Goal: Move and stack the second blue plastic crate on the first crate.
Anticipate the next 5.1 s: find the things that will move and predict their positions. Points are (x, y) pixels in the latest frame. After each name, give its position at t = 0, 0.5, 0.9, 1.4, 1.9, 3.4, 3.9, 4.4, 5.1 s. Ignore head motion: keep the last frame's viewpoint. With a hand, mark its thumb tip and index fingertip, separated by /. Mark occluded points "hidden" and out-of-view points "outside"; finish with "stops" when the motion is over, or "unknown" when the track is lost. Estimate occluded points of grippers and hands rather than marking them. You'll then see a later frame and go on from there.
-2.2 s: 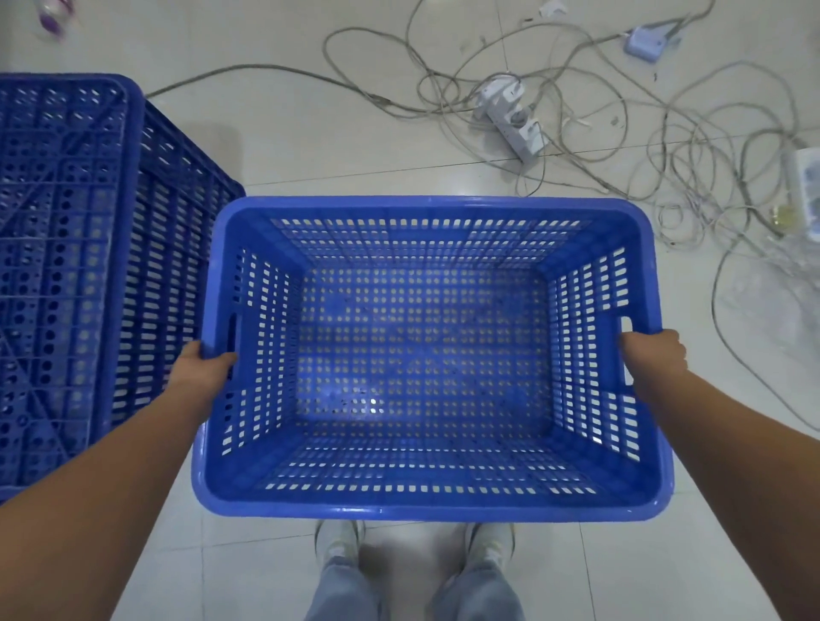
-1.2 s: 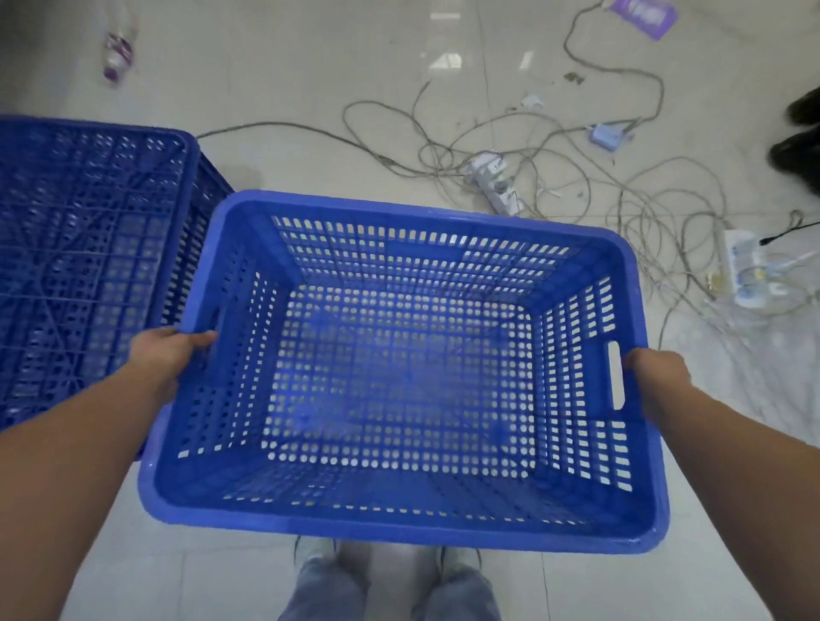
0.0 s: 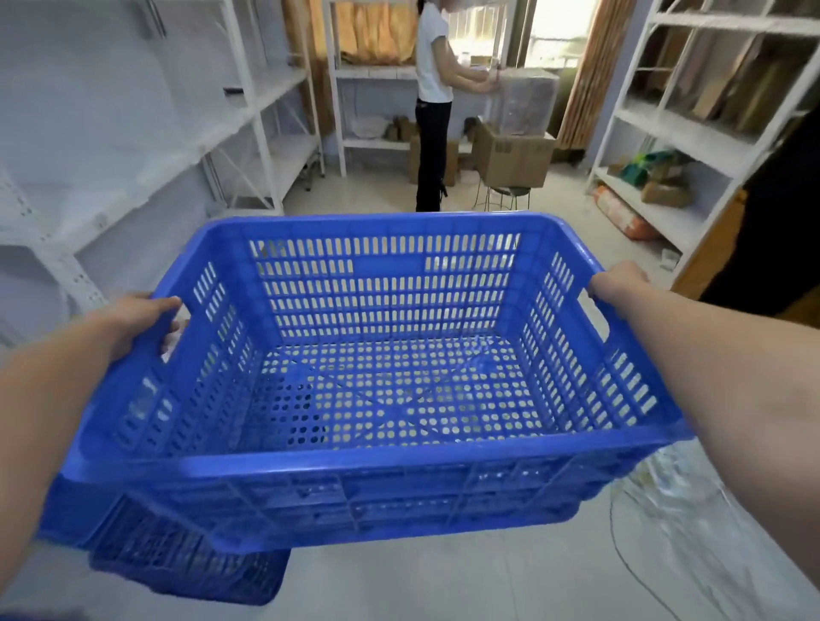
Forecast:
bright blue perforated plastic crate: (387, 378) (321, 318) (114, 372) outside outside outside outside outside outside
left hand: (177, 301)/(174, 317) outside outside unknown
right hand: (593, 288)/(600, 292) (520, 202)/(529, 206) (343, 190)/(349, 198) outside/(11, 224) outside outside outside outside outside

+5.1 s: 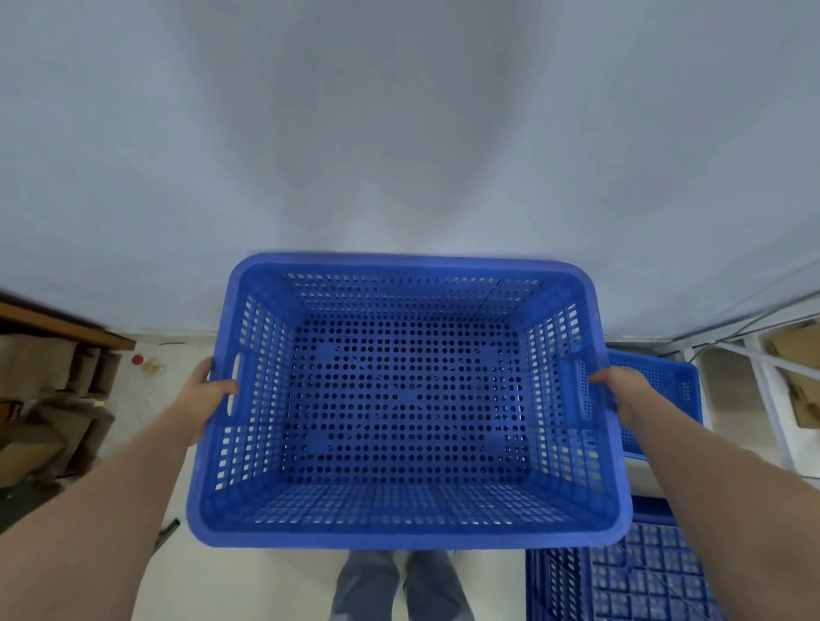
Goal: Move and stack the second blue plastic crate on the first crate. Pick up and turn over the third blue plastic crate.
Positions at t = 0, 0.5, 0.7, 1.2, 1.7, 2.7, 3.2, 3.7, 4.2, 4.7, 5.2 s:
bright blue perforated plastic crate: (410, 399) (410, 401) (408, 401) (409, 399) (408, 400) (409, 403) (410, 402) (411, 424) (455, 312) stops
left hand: (237, 389)/(212, 362) (241, 400)/(211, 365) (233, 398)/(208, 364) (227, 393)/(215, 359) (250, 407)/(205, 366) (213, 529)/(184, 460) (207, 531)/(185, 489) (339, 459)/(326, 425) (657, 522)/(641, 445) outside outside
right hand: (589, 377)/(596, 376) (597, 393)/(599, 377) (592, 397)/(609, 377) (612, 402)/(610, 380) (580, 417)/(617, 381) (633, 526)/(629, 455) (636, 518)/(634, 455) (633, 560)/(622, 542) outside outside outside

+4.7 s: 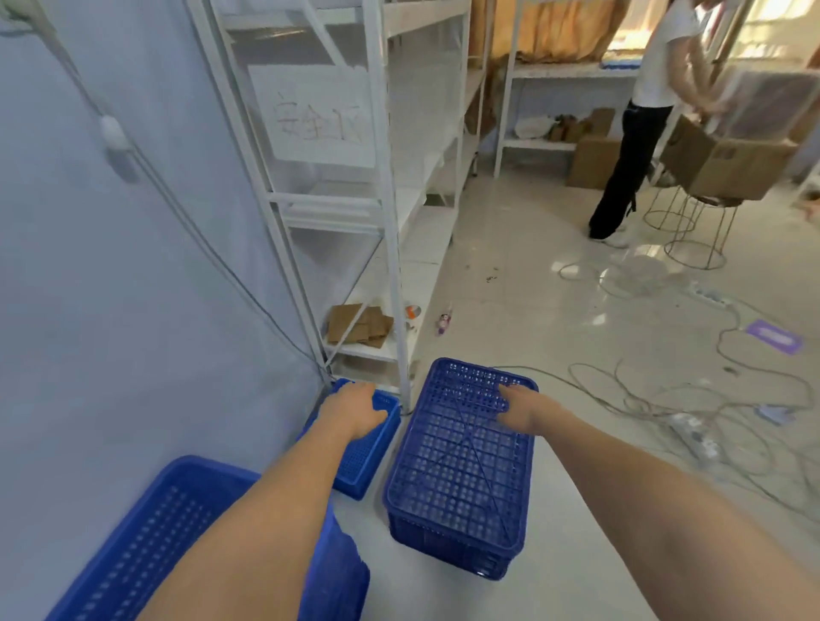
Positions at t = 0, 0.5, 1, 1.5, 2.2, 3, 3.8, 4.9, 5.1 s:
dark blue perforated plastic crate: (464, 464) (464, 464) (464, 464) (458, 449) (453, 448) (476, 456) (480, 458) (522, 490) (532, 487)
left hand: (385, 410)/(370, 388) (471, 427)/(456, 409) (465, 470)/(451, 457) (520, 479)/(500, 458) (525, 495)/(506, 460) (530, 481)/(502, 450) (464, 460)/(456, 434) (466, 489)/(471, 469) (474, 487)/(477, 466)
right hand: (493, 414)/(502, 384) (530, 436)/(538, 416) (513, 494)/(524, 484) (530, 497)/(537, 501) (527, 517)/(519, 512) (557, 521)/(555, 523) (545, 503)/(542, 506) (571, 515)/(568, 517) (580, 512)/(578, 514)

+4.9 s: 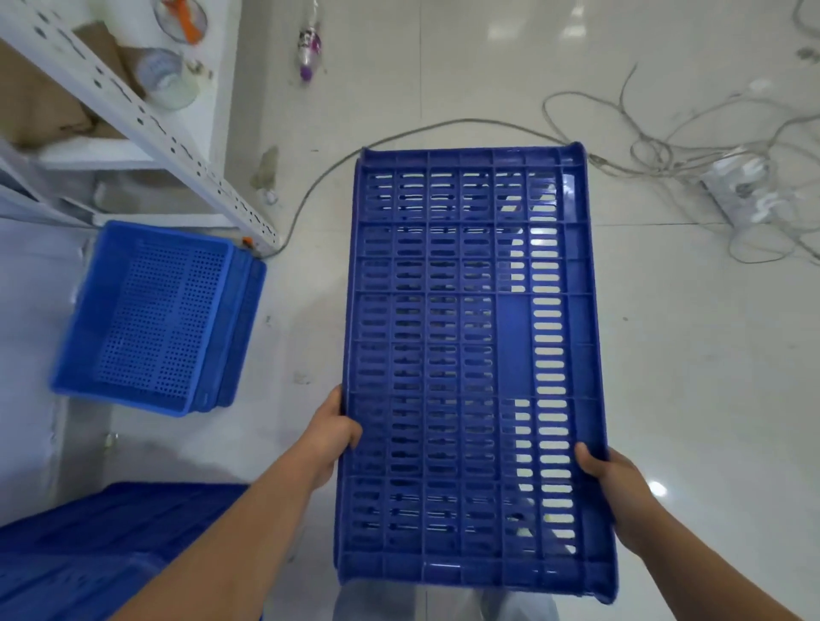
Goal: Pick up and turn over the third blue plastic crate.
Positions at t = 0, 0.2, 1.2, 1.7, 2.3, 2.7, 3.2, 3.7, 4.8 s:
dark blue perforated plastic crate: (471, 365) (490, 356) (484, 351) (479, 354) (413, 346) (369, 358) (388, 364) (446, 345) (452, 365)
left hand: (352, 446)/(365, 384) (367, 439)/(377, 373) (630, 398)/(538, 361) (614, 405)/(532, 359) (457, 390)/(396, 369) (297, 387)/(284, 370) (274, 418)/(285, 394) (340, 395)/(335, 379) (343, 399)/(330, 401)
right hand: (570, 446)/(562, 445) (587, 432)/(580, 428) (637, 418)/(588, 428) (625, 422)/(583, 439) (560, 512)/(555, 524) (520, 453)/(532, 445) (528, 414)/(543, 410) (588, 382)/(596, 380) (622, 431)/(636, 406)

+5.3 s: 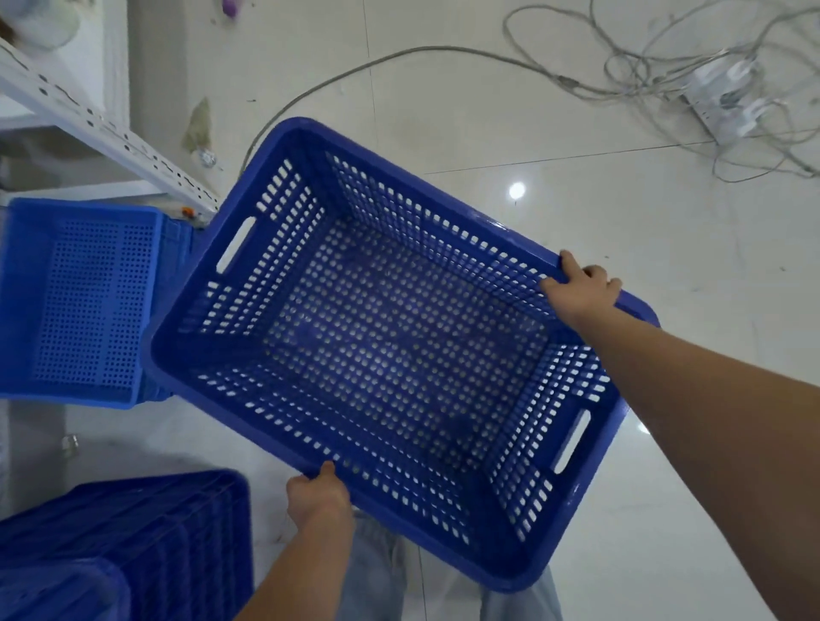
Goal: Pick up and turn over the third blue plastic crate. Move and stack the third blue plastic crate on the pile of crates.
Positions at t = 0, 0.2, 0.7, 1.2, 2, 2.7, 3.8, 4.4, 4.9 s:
dark blue perforated plastic crate: (400, 348) (402, 348) (431, 330) (437, 324) (436, 323) (434, 368) hidden hidden hidden
left hand: (332, 467)/(331, 474) (350, 474)/(350, 477) (436, 464)/(433, 456) (325, 380)/(329, 400) (263, 316)/(211, 307) (226, 350)/(206, 356) unknown
right hand: (547, 278)/(561, 252) (526, 259)/(542, 230) (495, 224)/(516, 195) (577, 281)/(595, 263) (633, 336)/(641, 337) (660, 347)/(674, 350) unknown

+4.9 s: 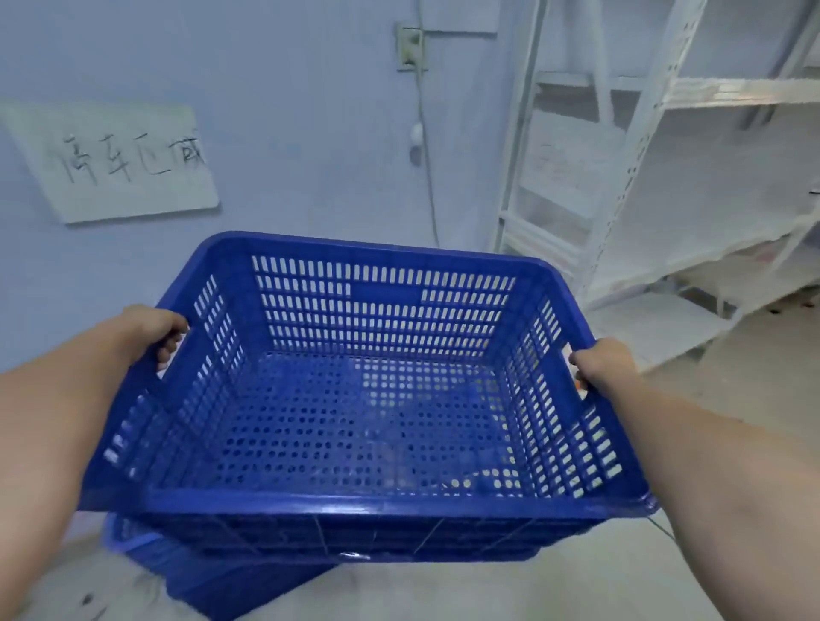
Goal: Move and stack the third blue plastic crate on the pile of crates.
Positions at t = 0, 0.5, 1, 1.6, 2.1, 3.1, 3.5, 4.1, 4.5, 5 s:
dark blue perforated plastic crate: (372, 407) (182, 413) (197, 375) (223, 363) (213, 363) (221, 369) (223, 366) (225, 369) (227, 368) (227, 361)
left hand: (183, 333)/(173, 337) outside outside (31, 387)/(28, 390) (36, 386)/(38, 381) (53, 385)/(51, 383) (55, 377)/(55, 376) (54, 383)/(53, 383) (57, 380)/(49, 381) (51, 409)/(26, 404)
right hand: (573, 359)/(579, 372) (374, 330)/(383, 337) (347, 300)/(352, 302) (347, 301)/(351, 302) (344, 306)/(348, 309) (354, 314)/(359, 316) (351, 310)/(356, 311) stops

